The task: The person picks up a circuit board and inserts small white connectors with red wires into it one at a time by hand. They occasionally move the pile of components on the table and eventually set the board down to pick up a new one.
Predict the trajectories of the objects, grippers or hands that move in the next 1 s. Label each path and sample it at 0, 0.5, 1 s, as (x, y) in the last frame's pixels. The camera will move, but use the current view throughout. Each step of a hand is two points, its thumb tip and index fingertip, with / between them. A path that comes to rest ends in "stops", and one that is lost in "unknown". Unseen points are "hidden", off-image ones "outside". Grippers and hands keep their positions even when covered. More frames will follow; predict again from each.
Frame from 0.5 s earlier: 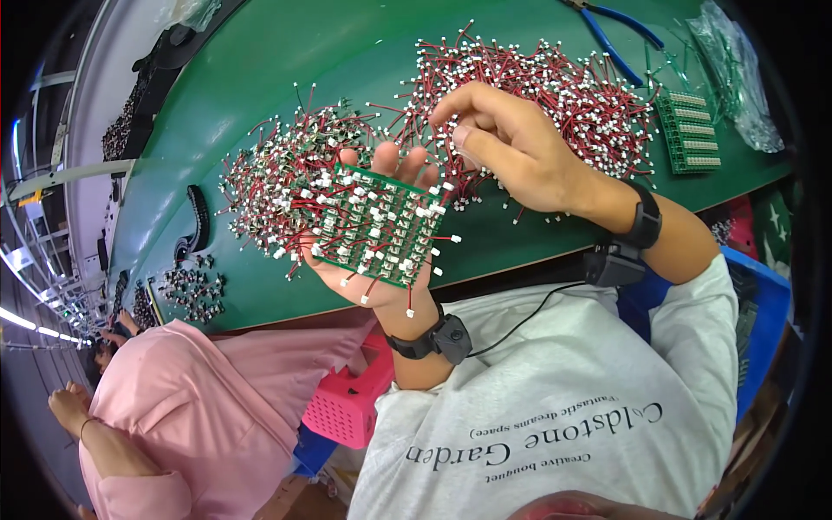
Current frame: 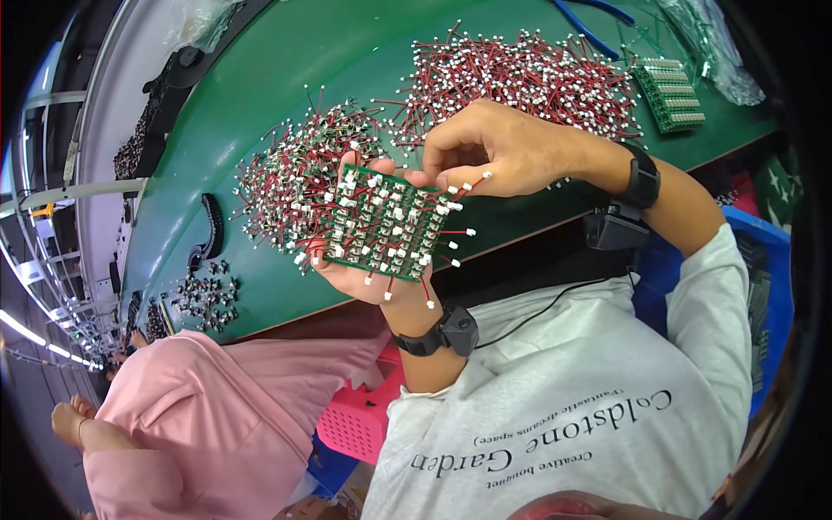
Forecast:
green circuit board with wired connectors: (385, 224) (381, 229) (485, 140)
left hand: (304, 256)/(346, 152) (308, 240)/(338, 166) (404, 281)/(447, 222)
right hand: (441, 188)/(445, 184) (431, 204)/(424, 200) (545, 123)/(528, 120)

